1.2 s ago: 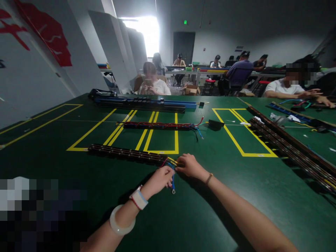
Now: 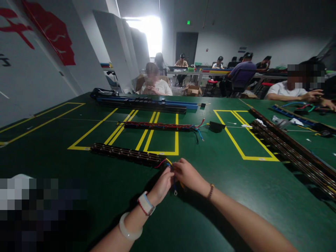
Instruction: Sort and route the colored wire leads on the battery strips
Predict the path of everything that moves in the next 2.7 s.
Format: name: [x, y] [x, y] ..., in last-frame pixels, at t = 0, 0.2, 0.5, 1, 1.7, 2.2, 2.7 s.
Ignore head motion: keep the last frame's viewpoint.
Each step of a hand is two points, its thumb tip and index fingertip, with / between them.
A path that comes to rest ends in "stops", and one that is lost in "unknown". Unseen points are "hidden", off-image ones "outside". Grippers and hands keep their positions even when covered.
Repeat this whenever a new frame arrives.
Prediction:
left hand: [175, 173]/[178, 167] [176, 171]/[179, 167] [176, 170]/[177, 171] [175, 168]/[175, 173] [176, 169]/[179, 168] [178, 170]/[179, 167] unknown
right hand: [176, 170]/[172, 172] [178, 172]/[172, 170] [178, 171]/[173, 168] [179, 155]/[180, 155] [183, 178]/[177, 176] [164, 157]/[163, 156] [156, 156]/[155, 152]

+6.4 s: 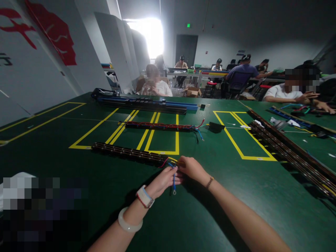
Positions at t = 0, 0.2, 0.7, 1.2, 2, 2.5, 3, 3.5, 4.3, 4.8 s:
left hand: [178, 168]/[179, 170] [180, 161]/[184, 164] [178, 162]/[181, 165] [178, 162]/[180, 168] [180, 162]/[183, 164] [179, 163]/[184, 162] [178, 163]/[181, 162] [178, 166]/[179, 159] [172, 168]/[169, 175] [164, 160]/[163, 168]
right hand: [181, 167]/[178, 165] [182, 166]/[179, 167] [181, 167]/[181, 168] [185, 163]/[187, 164] [188, 169]/[181, 167] [183, 174]/[178, 171] [179, 155]/[177, 153] [152, 155]/[154, 154] [186, 161]/[183, 159] [186, 162]/[183, 159]

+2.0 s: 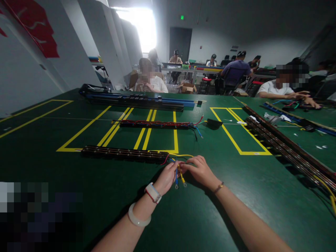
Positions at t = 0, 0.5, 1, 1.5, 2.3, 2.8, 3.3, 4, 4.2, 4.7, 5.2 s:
left hand: [180, 162]/[184, 163] [179, 162]/[184, 160] [179, 162]/[181, 161] [179, 165]/[179, 158] [173, 168]/[169, 174] [164, 160]/[163, 168] [174, 154]/[174, 155] [174, 171]/[170, 174] [174, 171]/[172, 174] [181, 169]/[181, 166] [178, 164]/[180, 165]
right hand: [188, 168]/[181, 166] [183, 173]/[178, 170] [179, 154]/[177, 152] [151, 155]/[153, 154] [186, 160]/[183, 157] [186, 161]/[183, 158] [186, 161]/[183, 159] [180, 173]/[181, 162] [181, 170]/[180, 167] [183, 166]/[180, 166] [179, 175]/[176, 168]

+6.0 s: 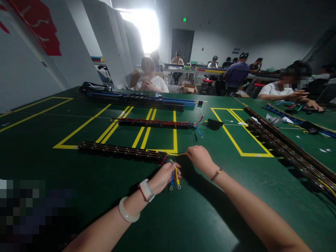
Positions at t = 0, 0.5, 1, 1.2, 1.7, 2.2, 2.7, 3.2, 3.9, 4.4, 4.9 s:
left hand: [176, 165]/[179, 167] [177, 163]/[180, 166] [178, 164]/[180, 163] [180, 166]/[178, 163] [175, 164]/[178, 157] [174, 164]/[176, 169] [171, 169]/[167, 175] [161, 156]/[160, 164] [178, 161]/[177, 160] [169, 172]/[165, 173] [177, 172]/[176, 171]
right hand: [187, 154]/[190, 155] [184, 158]/[184, 156] [179, 160]/[175, 158] [163, 150]/[163, 148] [146, 156]/[148, 153] [184, 157]/[182, 153] [185, 159]/[182, 158] [185, 159]/[183, 157] [185, 160]/[182, 159] [180, 165]/[181, 158] [183, 168]/[181, 166]

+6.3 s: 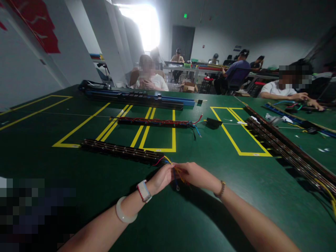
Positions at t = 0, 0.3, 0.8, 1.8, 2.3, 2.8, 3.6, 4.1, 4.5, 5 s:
left hand: [175, 166]/[180, 165] [175, 162]/[178, 166] [174, 162]/[178, 166] [174, 165]/[177, 157] [175, 164]/[176, 163] [168, 167]/[164, 172] [171, 154]/[171, 154] [172, 170]/[169, 169] [171, 170]/[168, 171] [176, 166]/[178, 167]
right hand: [182, 173]/[173, 171] [184, 164]/[181, 158] [183, 155]/[185, 155] [145, 152]/[148, 152] [174, 147]/[171, 142] [183, 159]/[181, 157] [183, 160]/[180, 159] [182, 159]/[180, 157] [176, 167]/[177, 163] [180, 164]/[179, 166]

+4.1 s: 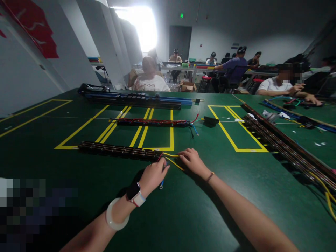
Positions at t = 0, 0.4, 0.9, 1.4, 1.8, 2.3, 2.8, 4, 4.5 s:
left hand: [170, 167]/[167, 167] [169, 168]/[166, 169] [173, 164]/[176, 165] [173, 165]/[174, 163] [172, 159]/[179, 156] [172, 158]/[175, 152] [171, 161]/[178, 158] [172, 159]/[175, 155] [174, 161]/[174, 156]
right hand: [180, 156]/[178, 155] [174, 165]/[175, 161] [177, 162]/[177, 163] [177, 166]/[172, 165] [173, 172]/[170, 165] [178, 170]/[173, 162] [177, 168]/[169, 165] [179, 168]/[174, 167] [155, 150]/[158, 148]

